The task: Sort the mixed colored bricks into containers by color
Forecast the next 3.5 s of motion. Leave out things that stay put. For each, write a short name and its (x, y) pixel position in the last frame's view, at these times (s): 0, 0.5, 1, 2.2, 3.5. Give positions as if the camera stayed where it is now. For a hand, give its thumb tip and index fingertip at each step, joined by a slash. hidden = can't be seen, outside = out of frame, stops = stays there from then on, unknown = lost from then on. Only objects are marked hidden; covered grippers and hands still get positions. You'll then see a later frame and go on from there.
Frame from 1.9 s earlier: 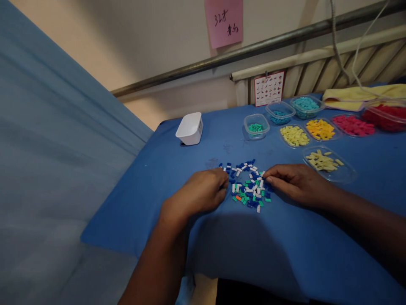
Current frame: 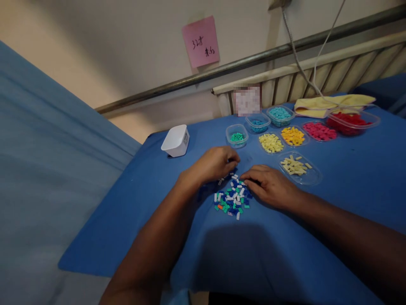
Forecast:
left hand: (235, 163)/(238, 165) (226, 185)/(230, 188) (224, 191)/(226, 192) (228, 189)/(230, 190) (189, 159)/(191, 156)
right hand: (246, 182)/(239, 182) (252, 185)/(246, 184) (255, 183)/(249, 184) (246, 194)/(246, 200) (248, 164)/(246, 164)

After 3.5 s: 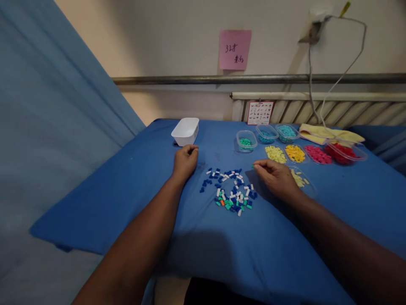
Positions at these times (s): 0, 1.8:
left hand: (197, 150)/(199, 148) (213, 155)/(215, 154)
right hand: (256, 166)/(253, 166) (244, 205)/(234, 202)

